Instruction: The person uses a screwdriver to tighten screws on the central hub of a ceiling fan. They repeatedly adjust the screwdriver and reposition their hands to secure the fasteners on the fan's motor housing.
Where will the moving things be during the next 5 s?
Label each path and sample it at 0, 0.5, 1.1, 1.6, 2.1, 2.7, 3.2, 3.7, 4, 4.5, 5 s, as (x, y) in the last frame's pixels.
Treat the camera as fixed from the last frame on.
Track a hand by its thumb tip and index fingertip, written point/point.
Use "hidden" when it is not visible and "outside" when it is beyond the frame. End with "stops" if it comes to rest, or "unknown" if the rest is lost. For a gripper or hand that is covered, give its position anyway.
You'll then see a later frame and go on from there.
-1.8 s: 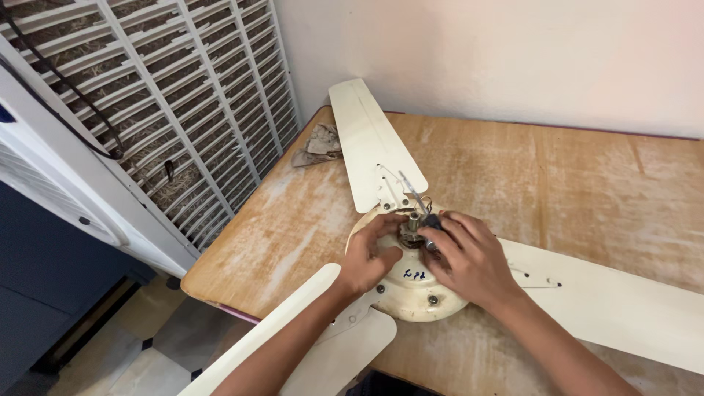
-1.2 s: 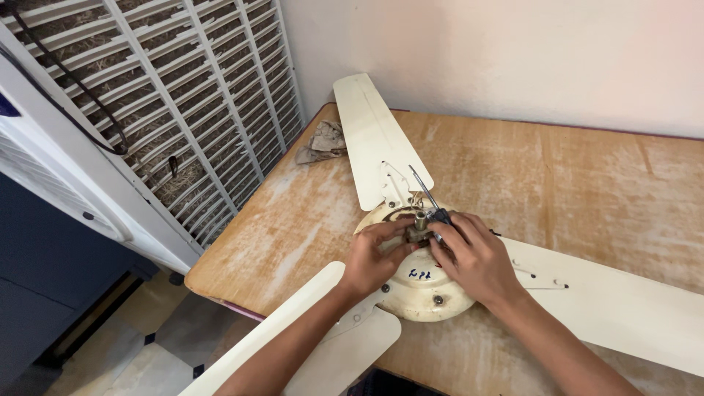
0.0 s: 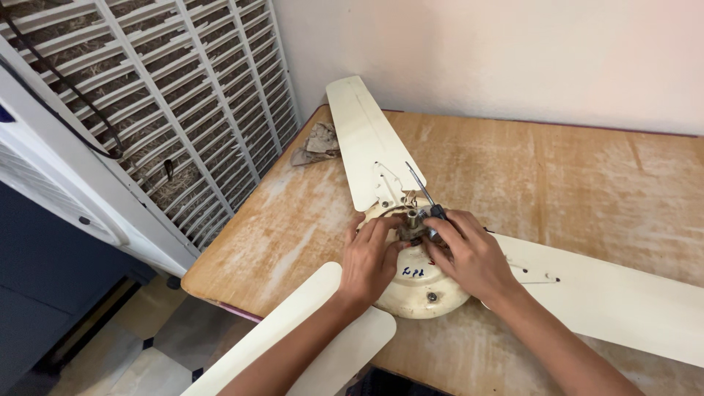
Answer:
black-handled screwdriver: (435, 207) (435, 207) (438, 207) (438, 207) (446, 203) (464, 294) (456, 290) stops
right hand: (428, 243)/(430, 220) (427, 244)/(432, 222) (427, 243)/(433, 219) (431, 242)/(431, 219) (432, 248)/(437, 215) (465, 300)/(477, 295) (454, 298)/(466, 297) stops

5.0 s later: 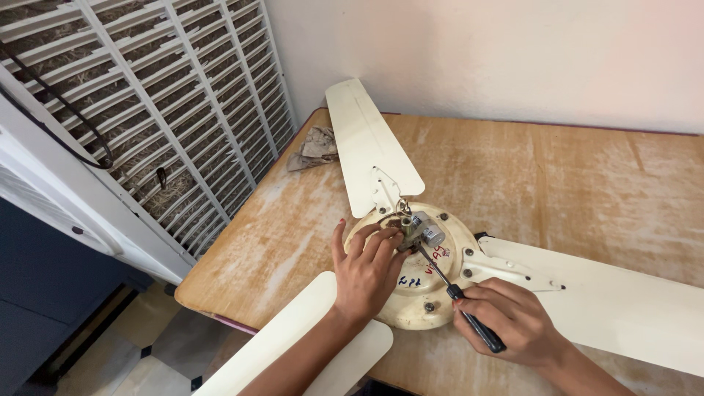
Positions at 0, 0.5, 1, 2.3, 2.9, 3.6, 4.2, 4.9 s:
right hand: (456, 307)/(468, 305) (454, 309)/(466, 306) (455, 309)/(461, 303) (454, 306)/(463, 293) (461, 303)/(465, 293) (453, 309)/(456, 294) (462, 308)/(456, 287) (464, 309)/(463, 293)

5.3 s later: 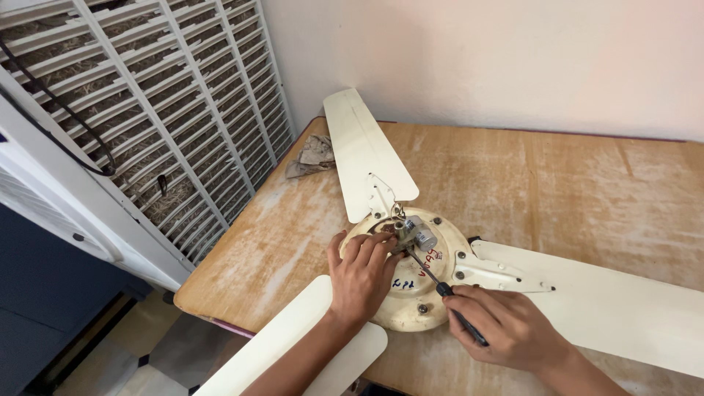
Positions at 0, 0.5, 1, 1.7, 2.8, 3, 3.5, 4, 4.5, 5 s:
black-handled screwdriver: (444, 290) (451, 284) (453, 282) (458, 279) (455, 277) (452, 281) (453, 277) (448, 284) (458, 280) (453, 279)
right hand: (454, 310)/(455, 299) (459, 296)/(475, 289) (465, 298)/(478, 290) (486, 300)/(483, 287) (476, 304)/(463, 280) (467, 307)/(458, 284) (472, 303)/(464, 288) (465, 325)/(449, 306) (464, 300)/(467, 273) (474, 302)/(458, 279)

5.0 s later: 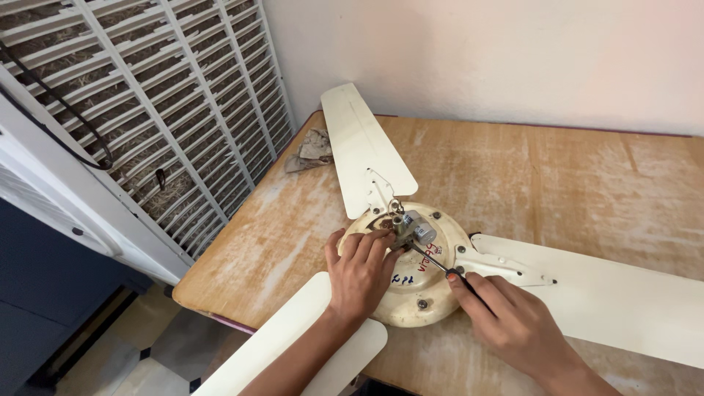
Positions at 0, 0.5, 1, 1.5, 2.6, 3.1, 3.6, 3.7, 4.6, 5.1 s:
black-handled screwdriver: (453, 275) (454, 277) (452, 275) (504, 234) (441, 211) (444, 214) (446, 214) (445, 214) (467, 204) (445, 282)
right hand: (474, 298)/(458, 276) (455, 291)/(456, 279) (456, 291)/(456, 272) (501, 249)/(488, 237) (427, 239)/(424, 218) (430, 237)/(426, 220) (427, 241)/(429, 228) (428, 240)/(428, 227) (451, 228)/(449, 215) (456, 288)/(462, 288)

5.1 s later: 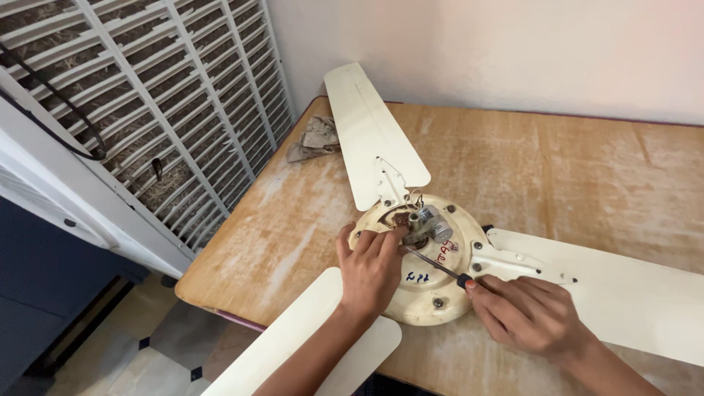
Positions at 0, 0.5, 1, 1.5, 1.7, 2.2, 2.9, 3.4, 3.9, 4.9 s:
right hand: (475, 288)/(482, 288) (483, 294)/(481, 281) (481, 299)/(483, 291) (476, 299)/(483, 302) (470, 303)/(476, 291) (474, 292)/(479, 273) (472, 296)/(479, 276) (473, 292)/(479, 273) (474, 292)/(476, 274) (480, 302)/(465, 283)

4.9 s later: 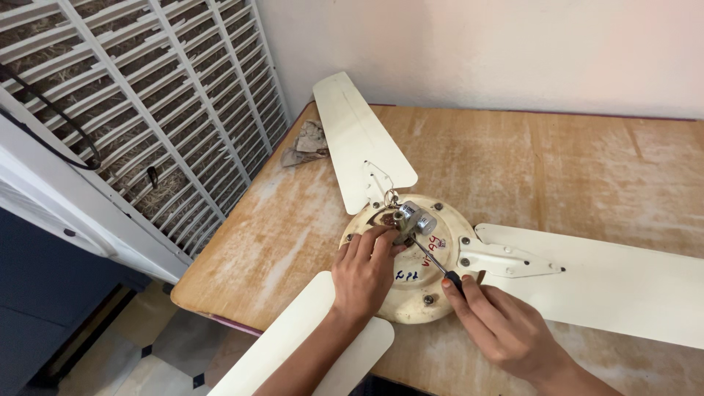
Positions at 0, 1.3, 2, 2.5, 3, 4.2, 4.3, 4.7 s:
right hand: (468, 300)/(451, 281) (465, 289)/(464, 266) (467, 293)/(460, 272) (463, 292)/(457, 271) (463, 292)/(459, 271) stops

